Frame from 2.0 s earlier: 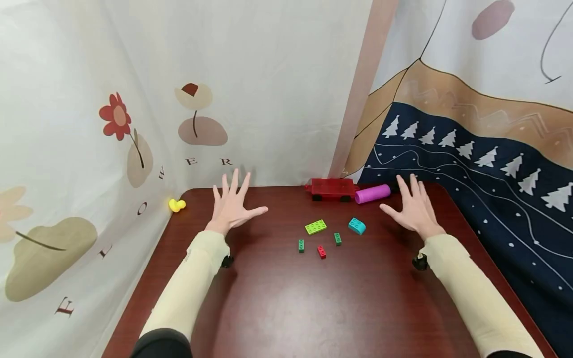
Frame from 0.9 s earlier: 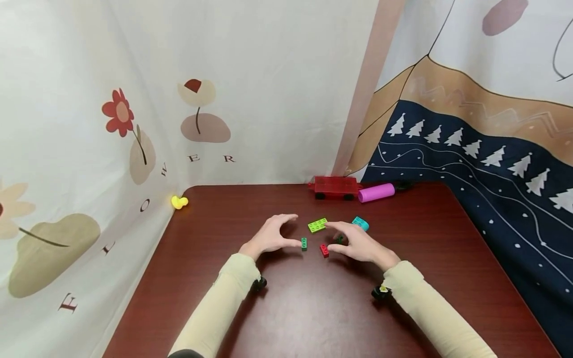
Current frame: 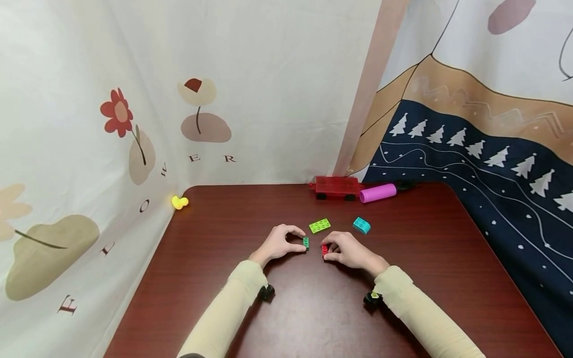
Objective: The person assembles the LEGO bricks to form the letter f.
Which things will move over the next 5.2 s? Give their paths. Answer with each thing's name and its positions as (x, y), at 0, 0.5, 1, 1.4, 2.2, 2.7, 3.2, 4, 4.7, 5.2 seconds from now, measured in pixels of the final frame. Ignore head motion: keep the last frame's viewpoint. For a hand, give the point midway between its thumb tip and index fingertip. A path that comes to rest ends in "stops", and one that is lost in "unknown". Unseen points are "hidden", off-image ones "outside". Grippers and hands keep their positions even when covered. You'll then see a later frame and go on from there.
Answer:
small red LEGO brick: (325, 251) (319, 241) (310, 236) stops
right hand: (314, 252) (309, 242) (300, 237) (297, 239) (296, 239) (295, 238) (300, 235) (311, 235) (309, 226) (311, 226)

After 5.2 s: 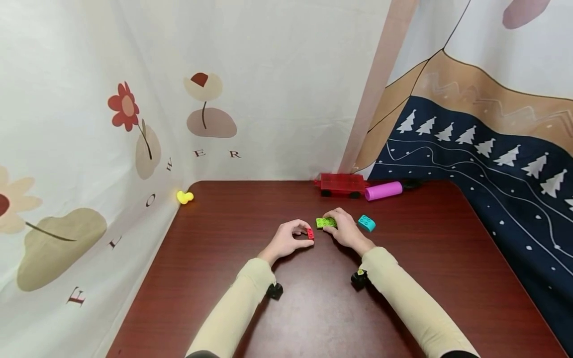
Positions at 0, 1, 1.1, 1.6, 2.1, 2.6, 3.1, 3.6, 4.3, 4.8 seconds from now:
lime green LEGO plate: (326, 223) (314, 229) stops
right hand: (315, 223) (302, 230) (302, 231) (301, 232) (300, 232) (300, 233) (300, 232) (300, 232) (313, 227) (344, 225)

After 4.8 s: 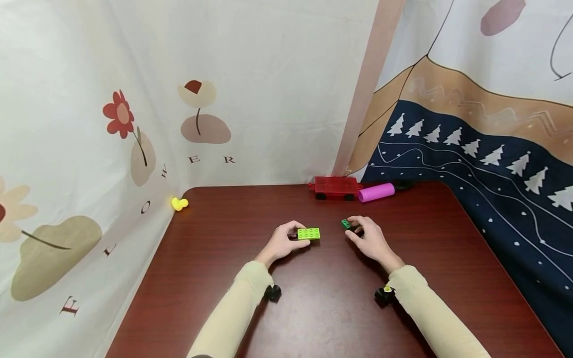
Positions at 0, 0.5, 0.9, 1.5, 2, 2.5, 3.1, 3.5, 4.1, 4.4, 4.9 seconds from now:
small green LEGO brick: (346, 224) (346, 224) (346, 225) (343, 225) (331, 221) (313, 226) (307, 229) stops
right hand: (339, 227) (339, 224) (336, 224) (333, 227) (320, 222) (302, 228) (295, 231) stops

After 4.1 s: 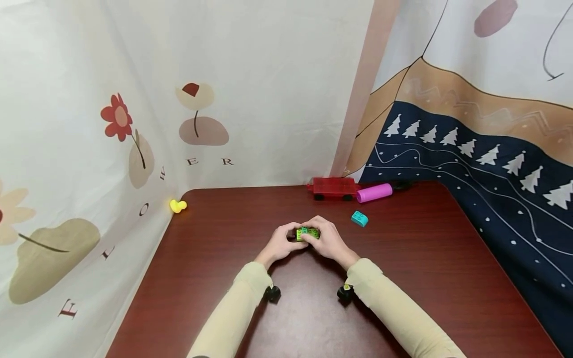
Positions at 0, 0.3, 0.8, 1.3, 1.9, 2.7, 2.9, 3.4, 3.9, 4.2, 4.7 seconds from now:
turquoise curved LEGO brick: (360, 219) (360, 219) (360, 219) (360, 219) (360, 219) (359, 216) (359, 216) (356, 212) (338, 210) (326, 213) (314, 221)
right hand: (293, 232) (293, 232) (293, 232) (294, 231) (342, 211) (350, 216) (350, 216) (346, 211) (326, 210) (315, 214) (301, 222)

